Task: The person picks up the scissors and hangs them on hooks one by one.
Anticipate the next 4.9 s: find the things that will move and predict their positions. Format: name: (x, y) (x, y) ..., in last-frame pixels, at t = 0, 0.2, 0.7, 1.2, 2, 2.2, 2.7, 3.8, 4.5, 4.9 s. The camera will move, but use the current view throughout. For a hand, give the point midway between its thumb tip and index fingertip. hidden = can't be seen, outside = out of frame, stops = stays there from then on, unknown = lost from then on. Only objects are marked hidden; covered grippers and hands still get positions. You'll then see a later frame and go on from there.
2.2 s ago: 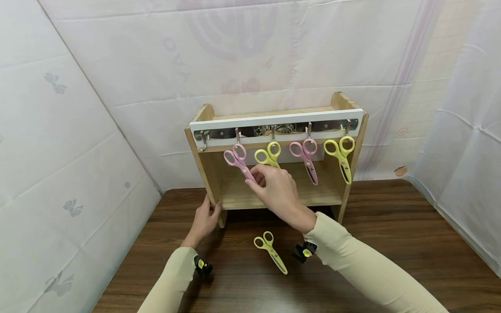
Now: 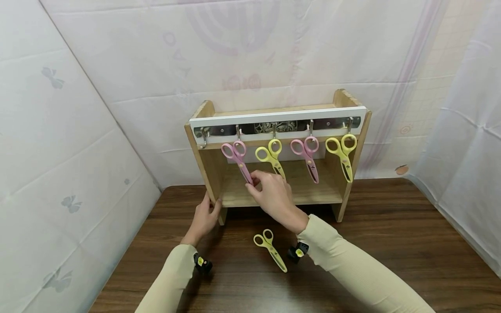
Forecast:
right hand: (240, 184) (241, 186) (246, 202) (251, 228) (264, 253) (267, 257) (270, 260) (271, 256) (275, 253) (275, 253)

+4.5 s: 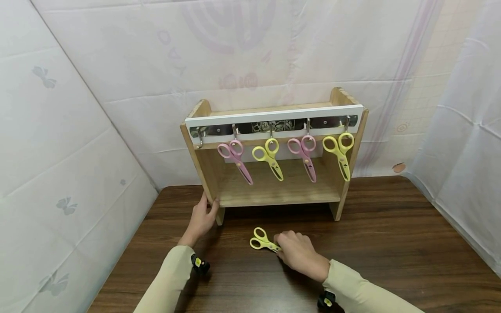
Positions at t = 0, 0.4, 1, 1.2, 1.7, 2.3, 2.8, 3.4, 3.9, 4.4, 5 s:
yellow craft scissors: (268, 244) (268, 244) (268, 245) (267, 240) (245, 213) (215, 179) (207, 164) (209, 165) (206, 164) stops
right hand: (273, 253) (273, 253) (272, 252) (271, 246) (252, 219) (219, 189) (209, 176) (211, 177) (209, 180) stops

